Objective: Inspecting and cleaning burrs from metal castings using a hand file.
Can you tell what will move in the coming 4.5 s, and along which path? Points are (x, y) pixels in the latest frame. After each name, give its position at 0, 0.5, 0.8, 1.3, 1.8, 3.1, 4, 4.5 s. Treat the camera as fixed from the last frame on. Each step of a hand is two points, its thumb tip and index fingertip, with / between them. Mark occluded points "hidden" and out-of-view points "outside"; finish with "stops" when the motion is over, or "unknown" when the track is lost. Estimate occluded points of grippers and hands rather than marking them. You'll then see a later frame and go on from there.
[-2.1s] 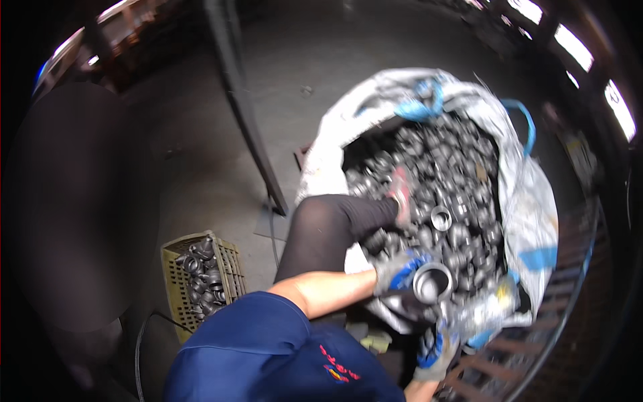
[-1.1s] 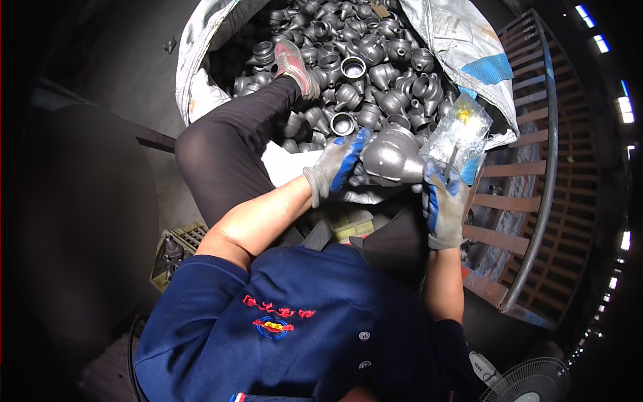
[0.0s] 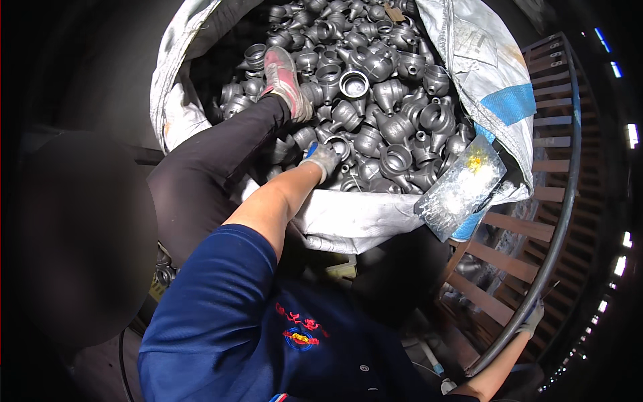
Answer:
grey metal casting: (338, 151) (364, 150) (372, 182) (374, 253) (368, 215) (334, 221) (354, 292) (385, 280)
thin metal hand file: (550, 292) (580, 308) (540, 316) (409, 251) hidden (365, 266) (425, 267) (437, 283)
left hand: (335, 169)/(334, 157) (353, 136)/(355, 135) (352, 133)/(365, 130) (346, 177)/(369, 176) (340, 157)/(358, 157) (344, 191)/(366, 178) (344, 247)/(384, 190) (373, 199)/(394, 194)
right hand: (538, 290)/(534, 285) (573, 297)/(576, 281) (510, 308)/(515, 284) (381, 247)/(383, 247) (368, 235)/(389, 214) (346, 261)/(361, 241) (382, 269)/(403, 238) (413, 277)/(413, 259)

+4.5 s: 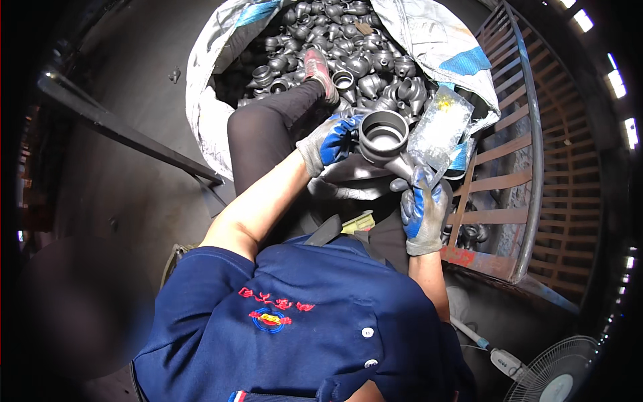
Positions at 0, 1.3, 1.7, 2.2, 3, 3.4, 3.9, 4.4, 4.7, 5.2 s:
grey metal casting: (385, 141) (381, 144) (383, 142) (385, 166) (367, 147) (368, 146) (368, 151) stops
thin metal hand file: (438, 176) (435, 164) (435, 162) (437, 141) (396, 151) (402, 159) (399, 148) (398, 149) (402, 149) (394, 151)
left hand: (366, 117)/(382, 116) (361, 130)/(366, 129) (359, 124)/(368, 119) (376, 157)/(376, 159) (359, 134)/(360, 147) (355, 148)/(359, 143) (356, 136)/(360, 146) (360, 136)/(361, 148) (356, 143)/(354, 153) (353, 143)/(353, 153)
right hand: (416, 173)/(412, 163) (419, 164)/(413, 164) (412, 167)/(417, 154) (418, 155)/(412, 140) (410, 183)/(406, 164) (415, 173)/(404, 161) (407, 170)/(404, 152) (412, 177)/(409, 160) (411, 173)/(410, 157) (409, 179)/(405, 161)

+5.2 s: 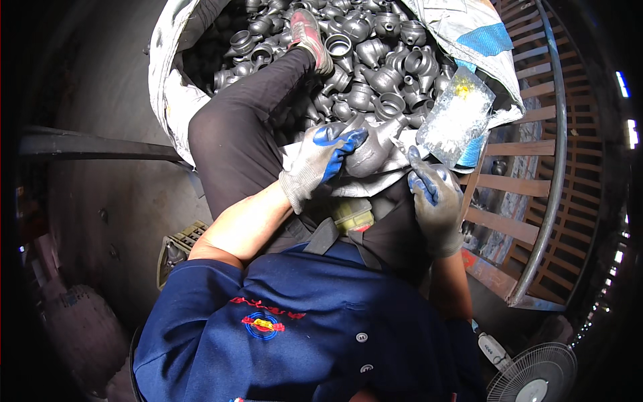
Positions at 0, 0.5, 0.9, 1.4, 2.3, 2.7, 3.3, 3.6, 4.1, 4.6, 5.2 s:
grey metal casting: (369, 149) (368, 147) (370, 146) (372, 151) (372, 156) (372, 157) (374, 166) (379, 170) (380, 167) (398, 152) (393, 154)
thin metal hand file: (404, 151) (390, 158) (405, 150) (412, 149) (400, 161) (401, 160) (423, 156) (437, 136) (436, 146) (443, 139) (452, 131)
left hand: (353, 136)/(353, 147) (357, 138)/(355, 144) (363, 141)/(360, 142) (355, 140)/(354, 150) (361, 131)/(369, 147) (364, 135)/(366, 151) (364, 145)/(373, 155) (370, 149)/(381, 154) (389, 158)/(395, 144) (383, 139)/(399, 135) (374, 135)/(386, 131)
right hand: (419, 186)/(416, 165) (412, 190)/(405, 167) (413, 181)/(413, 161) (424, 179)/(423, 159) (418, 184)/(419, 163) (406, 184)/(407, 163) (399, 157)/(407, 137) (427, 151)/(418, 133) (412, 151)/(414, 141) (442, 143)/(442, 138) (435, 146)/(435, 138)

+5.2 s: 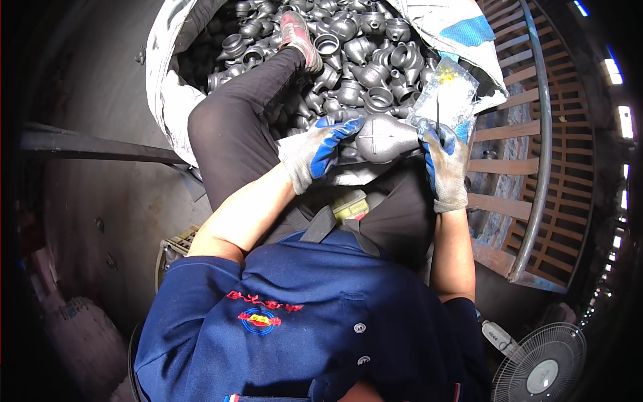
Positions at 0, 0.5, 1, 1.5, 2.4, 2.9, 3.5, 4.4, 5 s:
grey metal casting: (383, 139) (384, 147) (580, 199) hidden hidden hidden hidden hidden hidden
thin metal hand file: (438, 115) (441, 113) (609, 240) (548, 206) (435, 168) (438, 170) (428, 180) (402, 188) (413, 181)
paint-stained metal plate: (443, 100) (443, 100) (443, 100) (435, 100) (432, 113) (448, 115) (458, 97) (498, 67) (479, 66)
left hand: (364, 120)/(375, 118) (364, 117)/(381, 127) (354, 108)/(366, 115) (407, 120)/(401, 114) (397, 147)/(400, 133) (395, 161)/(403, 150) (441, 118)/(441, 110) (474, 80)/(470, 75) (405, 62)/(404, 62)
right hand: (423, 129)/(422, 122) (426, 138)/(423, 124) (596, 228)/(594, 218) (536, 216)/(537, 218) (437, 192)/(443, 171) (438, 193)/(440, 174) (433, 195)/(420, 179) (413, 199)/(396, 189) (423, 197)/(404, 185)

